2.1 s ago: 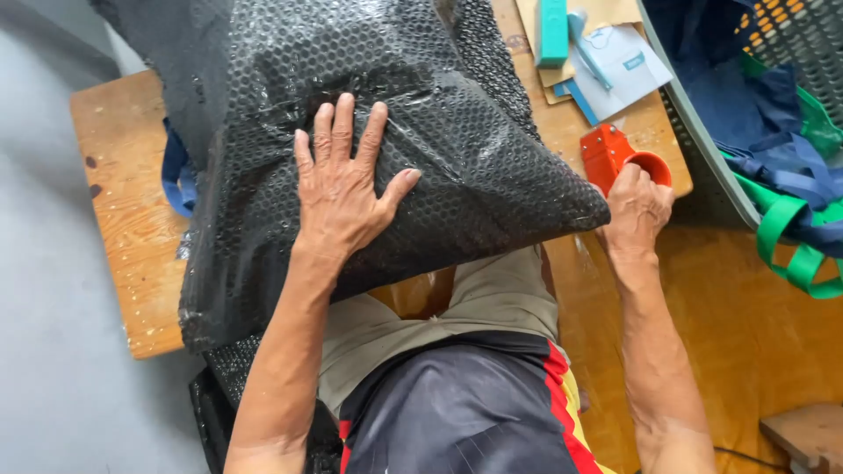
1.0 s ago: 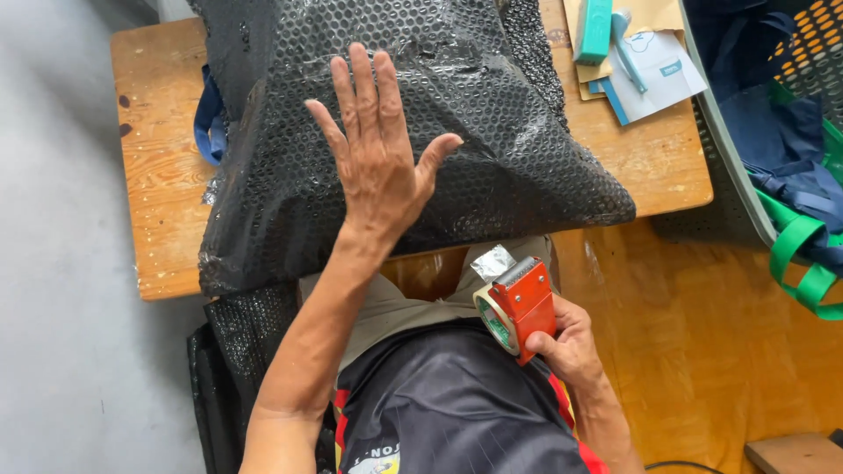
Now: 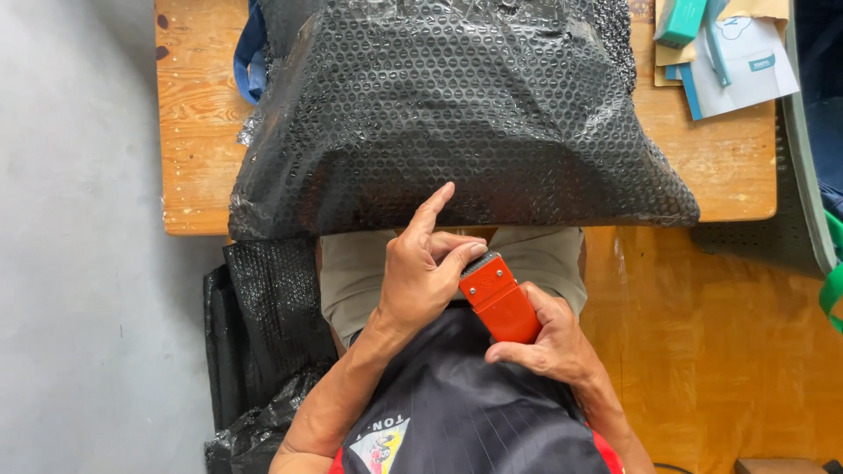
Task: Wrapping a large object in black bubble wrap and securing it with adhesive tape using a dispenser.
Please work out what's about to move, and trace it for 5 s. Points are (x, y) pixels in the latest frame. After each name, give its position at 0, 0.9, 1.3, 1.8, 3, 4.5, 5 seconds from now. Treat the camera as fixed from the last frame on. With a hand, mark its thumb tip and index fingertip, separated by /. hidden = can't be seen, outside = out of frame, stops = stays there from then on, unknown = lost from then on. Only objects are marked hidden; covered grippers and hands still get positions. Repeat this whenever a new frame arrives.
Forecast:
orange tape dispenser: (501, 300) (493, 302) (491, 296) (493, 292) (504, 290) (743, 162) (746, 169)
left hand: (478, 246)/(453, 185) (468, 244)/(445, 188) (472, 241)/(451, 186) (472, 236)/(451, 181) (501, 269)/(525, 242) (528, 238)/(557, 188) (482, 238)/(537, 188)
right hand: (483, 353)/(503, 315) (487, 341)/(493, 307) (481, 331)/(494, 312) (487, 328)/(495, 307) (478, 312)/(498, 295) (683, 169)/(754, 161) (570, 237)/(576, 216)

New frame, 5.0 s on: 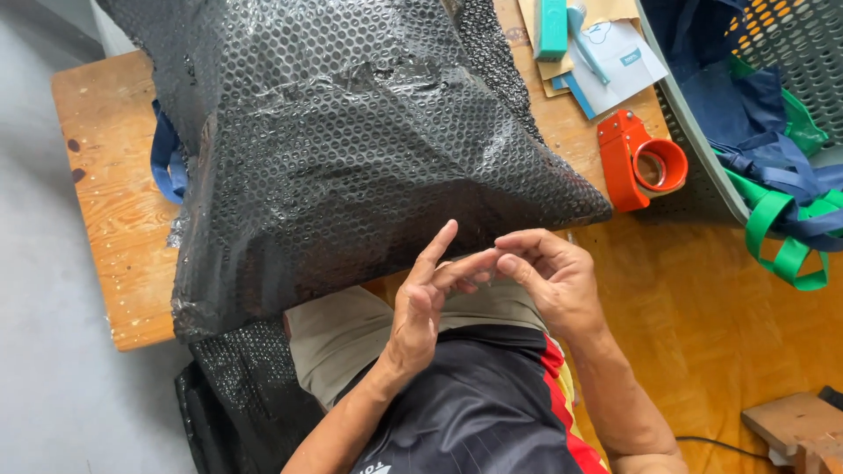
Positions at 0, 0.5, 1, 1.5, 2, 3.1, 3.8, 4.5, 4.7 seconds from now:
small piece of clear tape: (495, 265) (463, 268) (454, 269) (447, 275) (414, 185) (365, 134) (374, 67) (330, 29) (330, 43)
left hand: (404, 292)/(453, 226) (416, 317)/(427, 225) (431, 329)/(422, 227) (460, 334)/(416, 224) (308, 106)/(288, 64) (324, 85)/(314, 80) (329, 82)/(318, 82) (323, 78)/(298, 64) (323, 78)/(296, 64)
right hand: (498, 261)/(499, 239) (472, 268)/(482, 250) (463, 274)/(476, 257) (459, 278)/(475, 258) (435, 197)/(466, 146) (387, 152)/(405, 92) (383, 88)/(422, 12) (350, 39)/outside (348, 45)/outside

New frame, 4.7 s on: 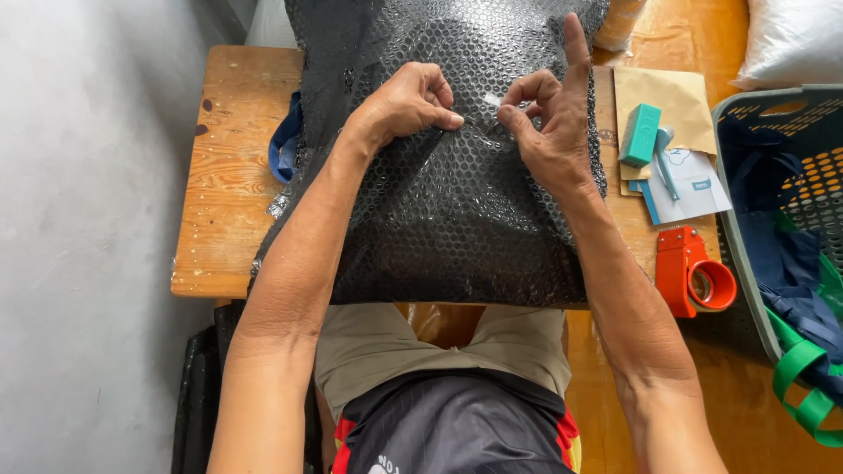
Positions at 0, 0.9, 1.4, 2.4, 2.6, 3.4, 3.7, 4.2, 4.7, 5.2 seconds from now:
small piece of clear tape: (494, 101) (467, 118) (463, 115) (464, 123) (466, 119) (455, 119) stops
left hand: (463, 123)/(447, 105) (459, 116)/(450, 103) (458, 114)/(449, 99) (454, 121)/(449, 94) (454, 119)/(448, 88) (458, 145)/(440, 128) (463, 142)/(440, 126) (486, 156)/(436, 119) (489, 159)/(451, 116) (485, 161)/(454, 105)
right hand: (502, 106)/(576, 22) (474, 119)/(502, 67) (472, 114)/(507, 57) (461, 123)/(526, 53) (468, 127)/(488, 102) (455, 121)/(499, 85) (457, 95)/(495, 85) (451, 97)/(492, 85) (455, 107)/(490, 88) (459, 124)/(490, 90)

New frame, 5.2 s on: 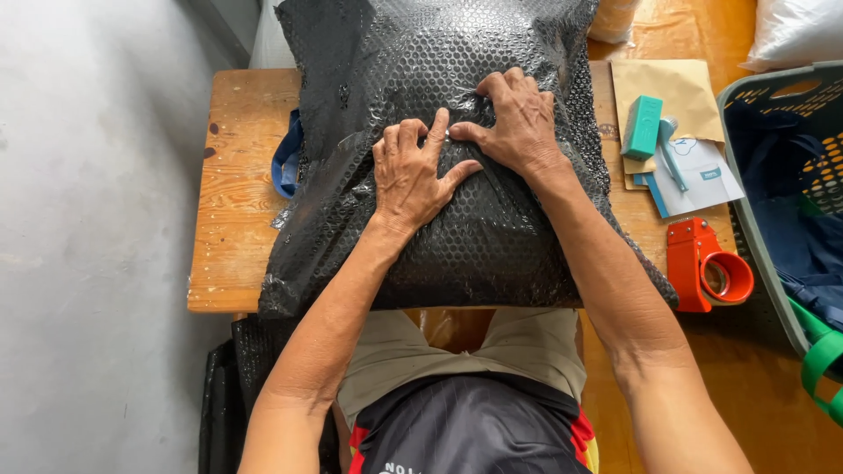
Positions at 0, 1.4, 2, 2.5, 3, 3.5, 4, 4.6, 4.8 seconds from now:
black bubble-wrapped package: (445, 149) (445, 149) (430, 152) (416, 188) (415, 192) (436, 184) (437, 159) (452, 162) (451, 161)
small piece of clear tape: (448, 128) (448, 128) (443, 132) (398, 146) (409, 171) (424, 128) (420, 110) stops
left hand: (479, 166)/(444, 113) (444, 290)/(419, 263) (353, 296)/(364, 297) (287, 268)/(273, 262) (273, 255)/(278, 244) (295, 172)/(309, 186) (304, 175)/(270, 157) (414, 243)/(400, 208) (415, 242)/(401, 218)
right hand: (452, 131)/(481, 95) (541, 207)/(559, 157) (510, 296)/(530, 243) (509, 152)/(533, 128) (585, 157)/(588, 146) (609, 168)/(616, 156) (598, 155)/(616, 141) (451, 240)/(461, 250) (453, 244)/(452, 247)

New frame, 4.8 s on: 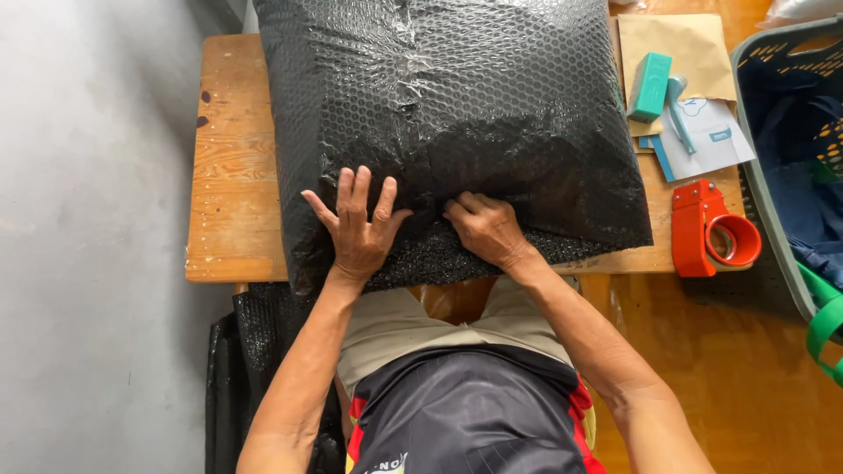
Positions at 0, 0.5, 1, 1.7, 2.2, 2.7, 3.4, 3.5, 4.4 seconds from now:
black bubble-wrapped package: (448, 125) (451, 125) (447, 129) (443, 126) (439, 121) (440, 127) (446, 115) (450, 114) (449, 108)
left hand: (410, 205)/(395, 179) (431, 212)/(438, 200) (454, 223)/(442, 200) (457, 225)/(443, 200) (456, 226)/(439, 203) (368, 242)/(366, 240) (293, 188)/(327, 179) (295, 179)/(327, 174) (293, 185)/(320, 201)
right hand: (449, 209)/(449, 212) (450, 217)/(450, 207) (485, 216)/(490, 198) (562, 184)/(564, 191) (564, 175)/(571, 182) (563, 174)/(567, 180) (575, 173)/(560, 182) (574, 176)/(562, 185) (571, 173)/(564, 175)

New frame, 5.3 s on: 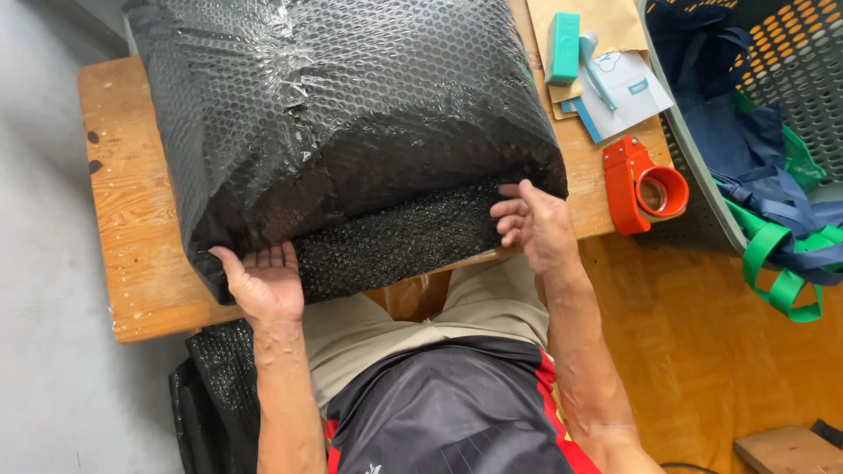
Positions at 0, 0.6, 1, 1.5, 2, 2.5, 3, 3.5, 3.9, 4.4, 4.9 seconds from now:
black bubble-wrapped package: (349, 125) (348, 161) stops
orange tape dispenser: (640, 186) (620, 217) (498, 318) (473, 319) (472, 309) (471, 307) (470, 306) (460, 314) (457, 317) stops
left hand: (207, 240)/(248, 232) (406, 264)/(430, 252) (428, 258)/(468, 260) (409, 273)/(447, 268) (460, 340)/(407, 239) (463, 316)/(444, 262) (462, 330)/(441, 258) (432, 283)/(414, 259) (427, 283)/(408, 250) (425, 283)/(403, 248) (415, 276)/(400, 247)
right hand: (525, 181)/(503, 190) (602, 233)/(629, 238) (494, 332)/(498, 321) (477, 337)/(479, 327) (487, 318)/(475, 296) (471, 363)/(467, 295) (466, 339)/(474, 307) (455, 350)/(466, 314) (461, 358)/(470, 327) (455, 359)/(469, 324) (459, 357)/(472, 331)

